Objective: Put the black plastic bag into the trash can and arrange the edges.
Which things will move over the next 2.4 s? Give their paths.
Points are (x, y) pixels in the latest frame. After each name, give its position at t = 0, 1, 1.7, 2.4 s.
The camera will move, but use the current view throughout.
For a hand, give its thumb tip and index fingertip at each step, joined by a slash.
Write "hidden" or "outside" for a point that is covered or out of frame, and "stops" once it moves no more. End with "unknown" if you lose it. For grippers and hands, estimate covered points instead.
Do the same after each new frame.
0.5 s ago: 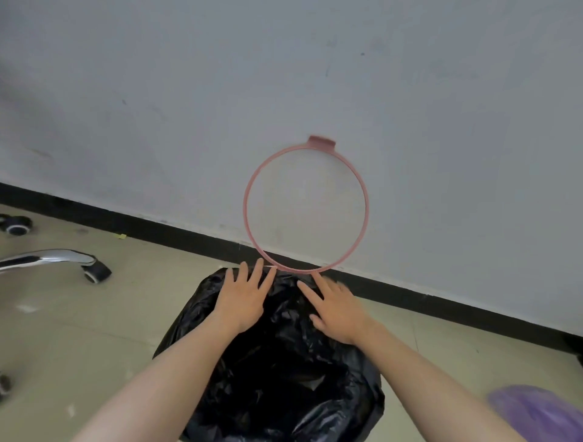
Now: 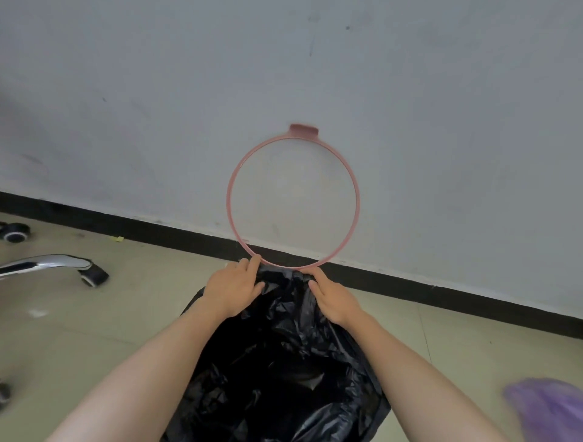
black plastic trash bag: (278, 365) (287, 357) (292, 348) (292, 318)
pink trash can rim ring: (293, 200) (286, 200) (287, 337) (285, 308)
left hand: (265, 278)/(256, 254) (204, 321)/(204, 305) (184, 310)/(212, 305) (215, 295)/(192, 286)
right hand: (309, 279)/(302, 268) (350, 200)/(352, 184) outside/(286, 386) (288, 388)/(280, 355)

